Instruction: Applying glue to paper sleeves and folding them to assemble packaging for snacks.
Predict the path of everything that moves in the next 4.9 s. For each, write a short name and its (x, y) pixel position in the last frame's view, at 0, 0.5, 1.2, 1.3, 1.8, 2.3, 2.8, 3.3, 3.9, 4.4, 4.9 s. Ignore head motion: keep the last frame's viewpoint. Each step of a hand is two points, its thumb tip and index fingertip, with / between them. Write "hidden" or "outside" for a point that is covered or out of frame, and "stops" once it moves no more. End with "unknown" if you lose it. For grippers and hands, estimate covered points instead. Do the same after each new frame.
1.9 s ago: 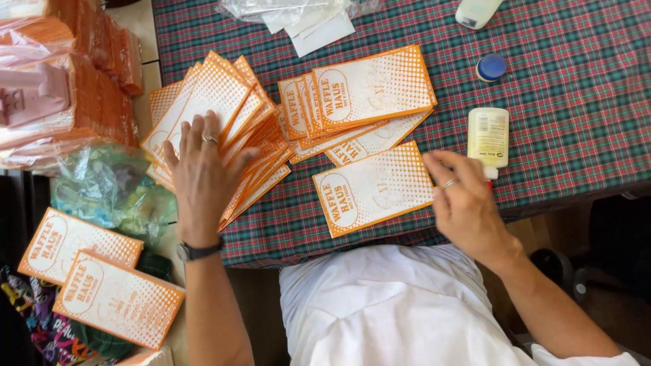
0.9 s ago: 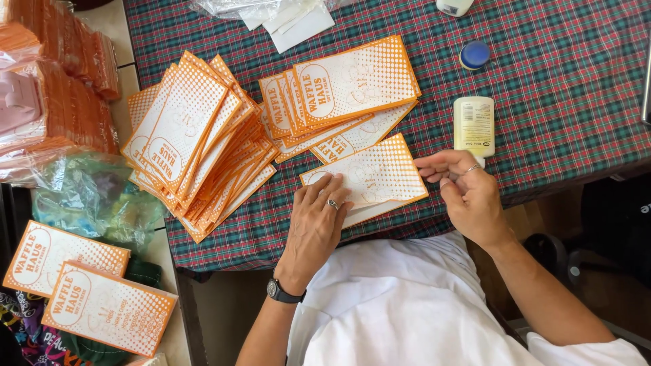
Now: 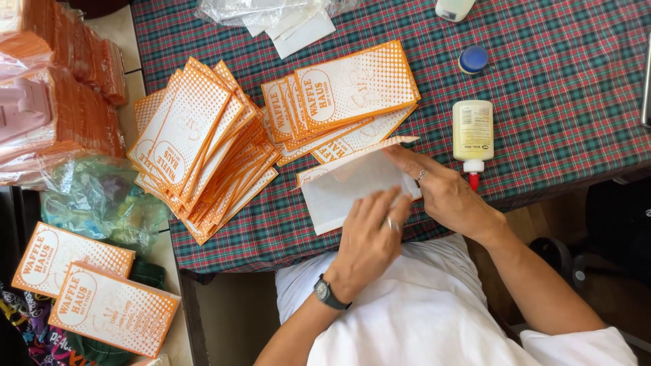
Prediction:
glue bottle with red nozzle: (473, 134) (473, 134) (473, 134) (473, 134) (458, 130) (448, 141) (457, 162) (478, 178) (404, 204) (404, 183) (477, 142)
orange and white paper sleeve: (356, 185) (358, 182) (359, 185) (358, 183) (351, 165) (350, 169) (353, 174) (352, 171) (344, 162) (341, 158) (357, 184)
left hand: (410, 211)/(413, 197) (406, 178)/(398, 156) (409, 218)/(395, 153) (413, 206)/(389, 154) (399, 207)/(375, 151) (394, 215)/(373, 148) (401, 230)/(378, 145) (396, 205)/(377, 146) (369, 187)/(376, 159) (371, 182)/(380, 166) (390, 248)/(383, 247)
right hand: (420, 171)/(382, 150) (419, 203)/(414, 205) (442, 173)/(450, 153) (476, 143)/(502, 110) (454, 144)/(475, 117) (441, 148)/(463, 127) (454, 172)/(470, 145) (475, 190)/(491, 166) (402, 212)/(411, 189) (407, 187)/(421, 149) (481, 130)/(504, 97)

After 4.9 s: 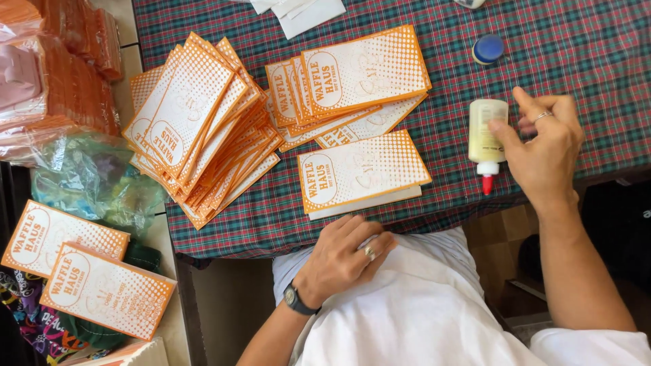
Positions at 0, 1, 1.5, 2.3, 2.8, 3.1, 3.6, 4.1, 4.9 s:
orange and white paper sleeve: (364, 173) (360, 172) (361, 176) (357, 174) (358, 176) (346, 199) (181, 104) stops
orange and white paper sleeve: (365, 69) (365, 69) (365, 69) (365, 69) (361, 73) (379, 106) (369, 174) (365, 173) (363, 165)
left hand: (395, 239)/(388, 238) (333, 216)/(340, 209) (339, 219)/(339, 212) (303, 180)/(306, 154) (399, 236)/(361, 165) (306, 206)/(321, 189) (262, 138)/(214, 111) (364, 227)/(344, 159) (400, 185)/(410, 156)
right hand: (493, 122)/(519, 88) (415, 194)/(410, 194) (414, 195)/(405, 142) (418, 197)/(399, 137) (388, 121)/(371, 90) (405, 132)/(386, 126) (441, 173)/(423, 147) (436, 172)/(421, 154) (434, 161)/(432, 150)

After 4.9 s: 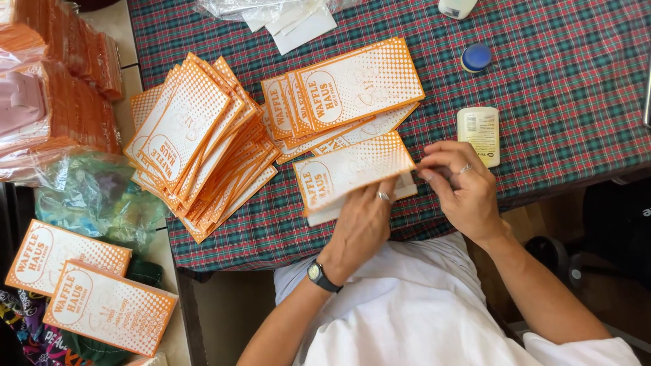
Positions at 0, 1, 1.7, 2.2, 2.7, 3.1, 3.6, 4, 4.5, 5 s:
glue bottle with red nozzle: (479, 137) (479, 137) (483, 135) (442, 145) (447, 157) (483, 174) (440, 190) (356, 220) (479, 128) (479, 134)
orange and white paper sleeve: (356, 175) (353, 176) (351, 167) (350, 177) (350, 180) (347, 169) (341, 163) (339, 153) (348, 181) (355, 181)
left hand: (393, 193)/(402, 164) (407, 207)/(399, 153) (395, 185)/(376, 155) (396, 203)/(375, 150) (398, 222)/(376, 146) (395, 203)/(378, 144) (376, 200)/(375, 150) (367, 157)/(378, 158) (399, 206)/(402, 189) (336, 228)/(338, 221)
right hand: (426, 168)/(423, 158) (413, 188)/(411, 178) (473, 148)/(479, 123) (427, 158)/(448, 139) (435, 169)/(453, 153) (471, 189)/(490, 171) (428, 202)/(445, 185) (344, 232)/(351, 211) (482, 123)/(508, 100) (427, 191)/(421, 185)

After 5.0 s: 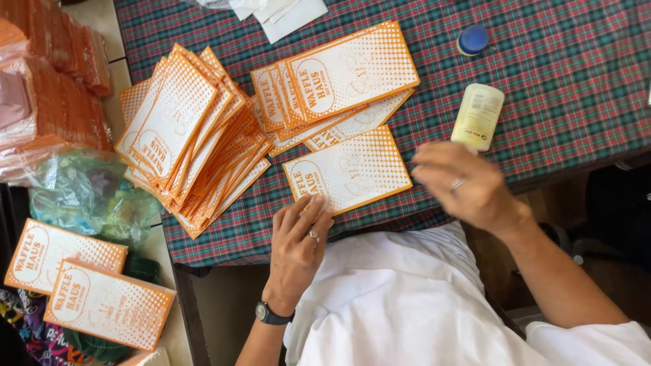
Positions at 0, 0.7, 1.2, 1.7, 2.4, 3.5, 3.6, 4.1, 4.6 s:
orange and white paper sleeve: (348, 171) (344, 172) (345, 172) (342, 176) (344, 174) (163, 109) (147, 90) (162, 110) (162, 110)
orange and white paper sleeve: (355, 69) (355, 69) (355, 69) (355, 69) (355, 69) (356, 134) (359, 165) (358, 171) (357, 171)
left hand: (330, 219)/(332, 211) (328, 217)/(330, 212) (326, 220)/(327, 212) (362, 172)/(366, 151) (346, 189)/(286, 158) (142, 155)/(151, 114) (148, 124)/(150, 94) (361, 217)/(353, 173) (357, 212)/(348, 172)
right hand: (422, 178)/(415, 172) (401, 192)/(397, 184) (394, 185)/(389, 160) (403, 188)/(382, 128) (405, 188)/(380, 123) (398, 155)/(372, 144) (397, 188)/(371, 177) (444, 177)/(409, 154) (432, 166)/(427, 170)

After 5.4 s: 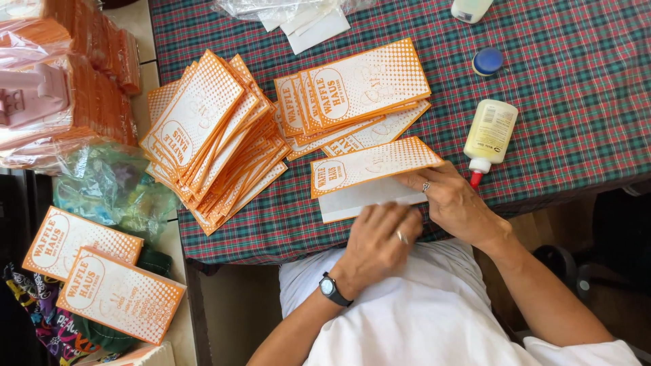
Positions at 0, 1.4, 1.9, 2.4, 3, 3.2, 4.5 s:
glue bottle with red nozzle: (490, 134) (463, 145) (469, 152) (501, 172) (429, 200) (458, 190) (478, 137)
orange and white paper sleeve: (374, 178) (369, 177) (363, 164) (365, 164) (359, 154) (357, 154) (354, 158)
left hand: (420, 225)/(424, 215) (415, 211)/(385, 150) (415, 220)/(384, 150) (409, 204)/(386, 155) (378, 187)/(380, 165) (373, 184)/(381, 161) (396, 223)/(395, 211)
right hand: (421, 179)/(386, 177) (449, 155)/(472, 139) (459, 165)/(476, 146) (491, 186)/(512, 167) (421, 208)/(438, 190) (449, 202)/(471, 182) (480, 133)/(495, 106)

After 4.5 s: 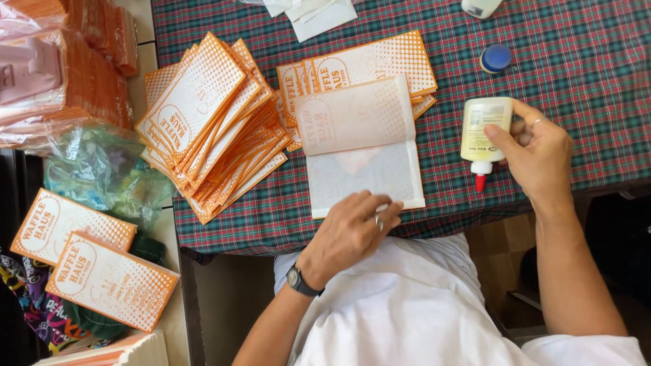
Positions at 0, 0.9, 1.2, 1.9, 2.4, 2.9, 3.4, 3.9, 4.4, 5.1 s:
orange and white paper sleeve: (360, 148) (365, 164) (372, 179) (366, 177) (365, 178) (365, 178) (365, 179) (363, 180) (364, 181) (161, 86)
orange and white paper sleeve: (373, 63) (373, 63) (373, 63) (373, 63) (373, 63) (373, 63) (373, 63) (373, 63) (373, 63) (366, 171)
left hand: (399, 217)/(400, 205) (379, 195)/(373, 179) (358, 242)/(350, 239) (347, 213)/(350, 205) (344, 213)/(351, 205) (346, 215)/(350, 207) (374, 213)/(358, 200) (337, 179)/(341, 149) (360, 206)/(302, 145) (161, 128)/(167, 87)
right hand: (488, 128)/(504, 102) (435, 140)/(418, 140) (460, 146)/(437, 138) (417, 206)/(413, 206) (416, 208)/(411, 209) (415, 201)/(412, 200) (416, 211)/(412, 159) (418, 210)/(409, 150) (415, 191)/(417, 147) (407, 198)/(382, 188)

